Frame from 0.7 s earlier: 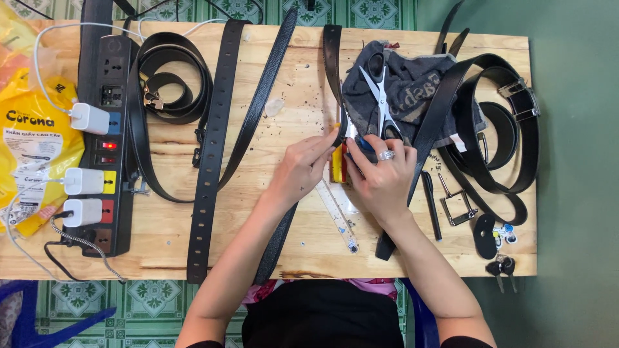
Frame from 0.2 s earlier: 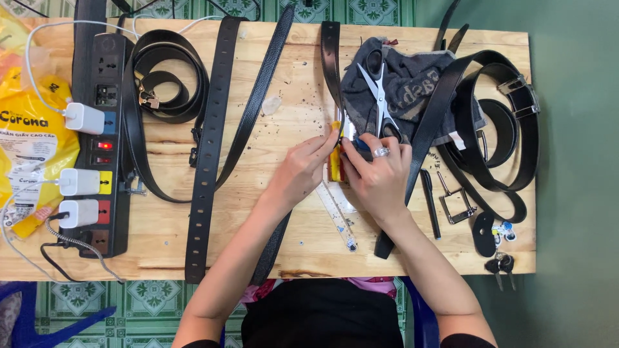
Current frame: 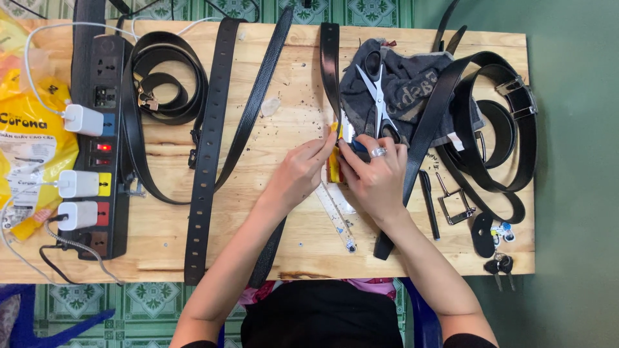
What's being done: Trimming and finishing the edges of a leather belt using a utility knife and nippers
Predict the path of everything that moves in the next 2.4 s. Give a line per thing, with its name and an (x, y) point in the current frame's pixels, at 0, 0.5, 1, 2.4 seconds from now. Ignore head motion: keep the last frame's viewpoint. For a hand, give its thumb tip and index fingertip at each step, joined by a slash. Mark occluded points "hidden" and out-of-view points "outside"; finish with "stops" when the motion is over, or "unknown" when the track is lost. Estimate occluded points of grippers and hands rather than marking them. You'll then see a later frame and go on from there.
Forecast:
black leather belt strap: (333, 141) (327, 150) (320, 148) (320, 151)
left hand: (322, 152)/(339, 135) (318, 138)/(334, 130) (323, 142)/(326, 129) (322, 150)/(330, 140)

